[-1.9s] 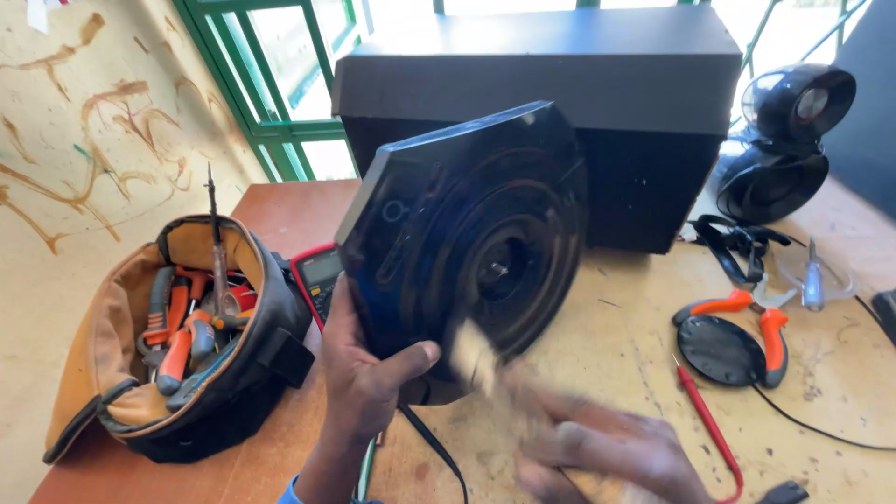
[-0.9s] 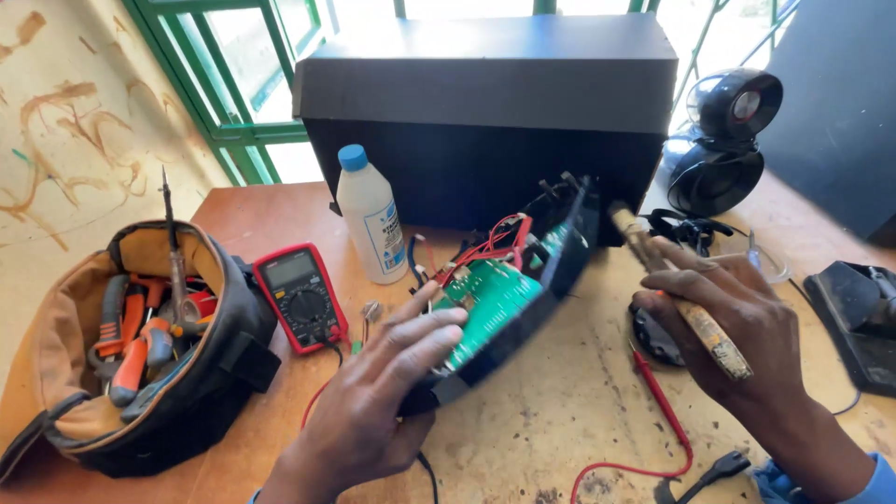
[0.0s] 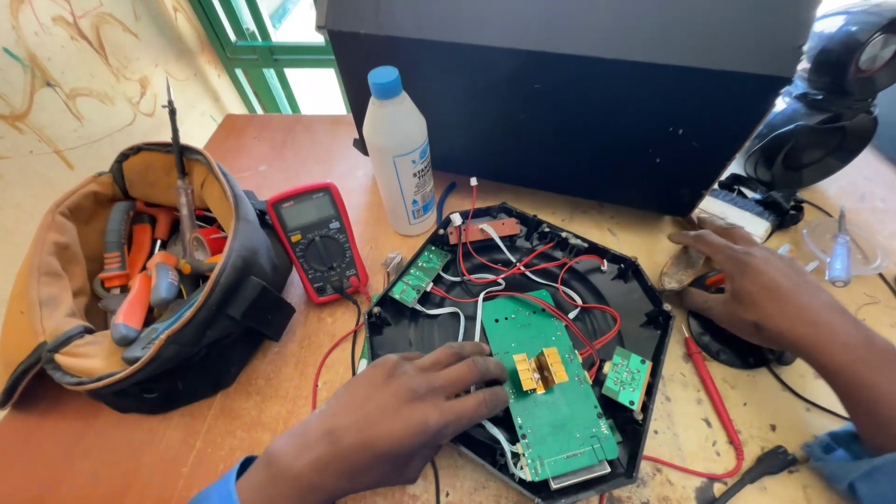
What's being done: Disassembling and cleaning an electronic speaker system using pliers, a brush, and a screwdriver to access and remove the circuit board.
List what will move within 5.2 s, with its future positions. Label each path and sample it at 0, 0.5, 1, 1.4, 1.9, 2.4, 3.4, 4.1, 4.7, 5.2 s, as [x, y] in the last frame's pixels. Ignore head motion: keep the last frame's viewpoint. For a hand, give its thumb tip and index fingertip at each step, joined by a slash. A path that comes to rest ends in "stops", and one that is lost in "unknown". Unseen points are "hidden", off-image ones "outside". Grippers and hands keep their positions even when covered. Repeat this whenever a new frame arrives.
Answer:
black octagonal speaker panel with circuit boards: [518, 350] [513, 341] [512, 328] [514, 321] [517, 325] [507, 323] [511, 322] [519, 335] [503, 339] [503, 339]
left hand: [452, 416]/[502, 396] [472, 410]/[497, 290] [482, 377]/[487, 287] [484, 384]/[470, 258] [483, 378]/[473, 266] [499, 429]/[481, 426] [521, 422]/[480, 419] [525, 385]/[508, 374] [328, 246]/[329, 227] [233, 212]/[228, 202]
right hand: [670, 294]/[675, 225] [480, 413]/[548, 293] [504, 393]/[555, 311] [503, 379]/[562, 293] [502, 381]/[563, 307] [565, 403]/[558, 305] [718, 263]/[718, 259] [765, 221]/[759, 246] [557, 296]/[565, 304] [457, 219]/[456, 238]

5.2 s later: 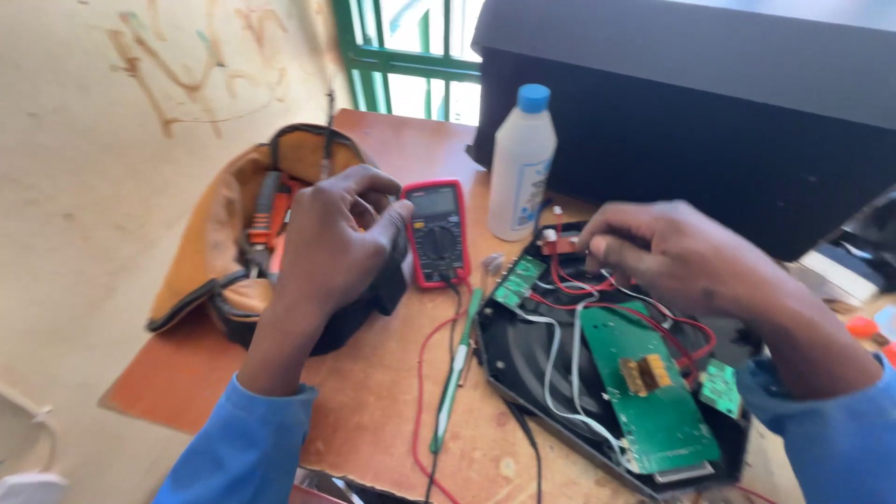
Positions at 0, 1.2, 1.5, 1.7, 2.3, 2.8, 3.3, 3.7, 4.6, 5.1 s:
black octagonal speaker panel with circuit boards: [616, 357] [598, 339] [664, 366] [699, 364] [661, 343] [611, 350] [580, 322] [587, 315] [577, 367] [475, 365]
large black subwoofer cabinet: [686, 119] [686, 119] [686, 119] [686, 119] [686, 119] [686, 119] [686, 119] [686, 119] [715, 129] [790, 127]
left hand: [408, 207]/[403, 197] [758, 479]/[779, 389] outside/[849, 473] outside/[895, 471] [775, 464]/[772, 467] [679, 489]/[695, 472] [605, 453]/[632, 439] [665, 484]/[689, 449] outside [476, 325]/[473, 329]
right hand: [597, 242]/[588, 259] [768, 291]/[781, 306] [758, 301]/[762, 319] [789, 294]/[790, 299] [763, 318]/[790, 329] [783, 316]/[801, 355] [847, 268]/[884, 257] [800, 252]/[822, 253] [766, 269]/[790, 287] [736, 322]/[737, 288]

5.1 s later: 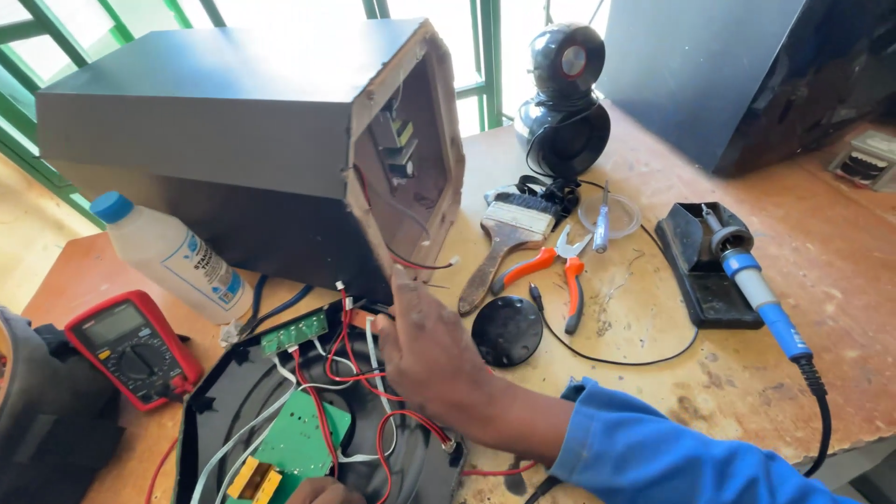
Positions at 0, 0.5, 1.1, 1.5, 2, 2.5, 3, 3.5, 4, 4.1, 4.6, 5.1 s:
black octagonal speaker panel with circuit boards: [322, 420] [327, 396] [343, 352] [345, 344] [355, 317] [355, 317] [355, 317] [355, 317] [437, 338] [447, 333] [449, 338] [412, 350]
stars-and-stripes screwdriver: hidden hidden hidden outside outside outside outside outside [156, 273] [145, 279] [289, 253] [205, 326]
large black subwoofer cabinet: [252, 161] [245, 147] [291, 131] [294, 174] stops
left hand: [237, 403]/[243, 406] outside [396, 446]/[423, 430] [404, 452]/[437, 413] [582, 347]/[601, 324] outside outside unknown
right hand: [382, 312]/[389, 277] [423, 247]/[423, 243] [464, 196]/[480, 186] [479, 272]/[478, 264] [631, 214]/[629, 233] outside outside unknown

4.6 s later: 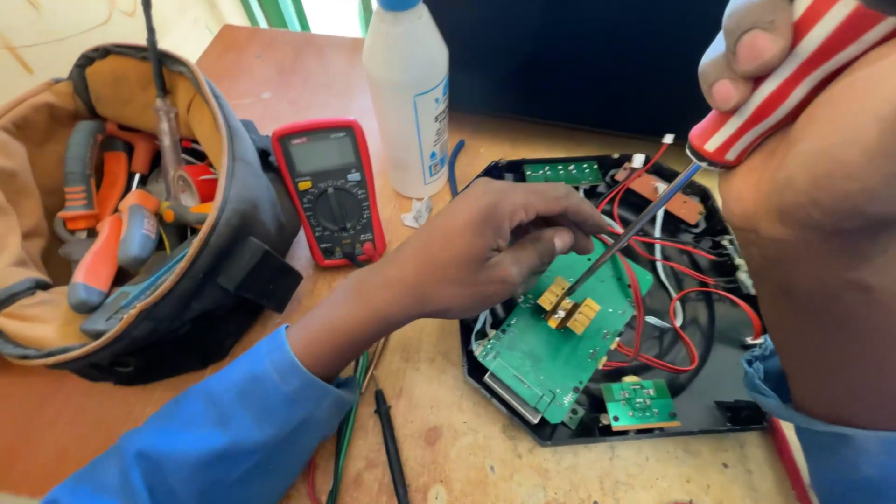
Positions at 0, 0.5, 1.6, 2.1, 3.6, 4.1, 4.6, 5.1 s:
black octagonal speaker panel with circuit boards: [623, 301] [602, 303] stops
stars-and-stripes screwdriver: [728, 137] [581, 203] [508, 209] [511, 245] [684, 102] [527, 138] [428, 135] [417, 139]
left hand: [567, 236]/[607, 232] [516, 310]/[527, 301] [503, 314]/[500, 310] [540, 294]/[534, 292] [567, 284]/[520, 273] [553, 275]/[529, 257] [509, 230]/[489, 220] [461, 197]/[443, 194]
right hand: [848, 3]/[797, 27] [663, 90]/[637, 70] [657, 4]/[586, 85] [633, 83]/[571, 137] [457, 115]/[496, 55] [443, 169]/[465, 88] [559, 321]/[538, 288] [504, 333]/[532, 341]

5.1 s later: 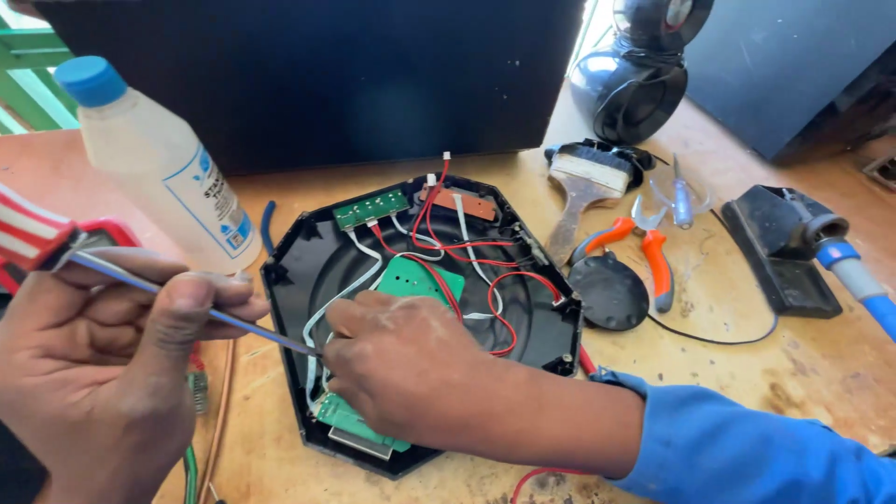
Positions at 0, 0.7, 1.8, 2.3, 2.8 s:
stars-and-stripes screwdriver: [42, 241] [54, 214] [217, 215] [144, 200] [22, 228]
left hand: [197, 269]/[181, 271] [202, 273]/[189, 272] [236, 300]/[222, 300] [190, 285]/[195, 275] [208, 263]/[180, 259]
right hand: [332, 378]/[364, 375] [352, 314]/[348, 319] [378, 311]/[372, 306] [345, 359]/[330, 324] [309, 343]/[316, 344]

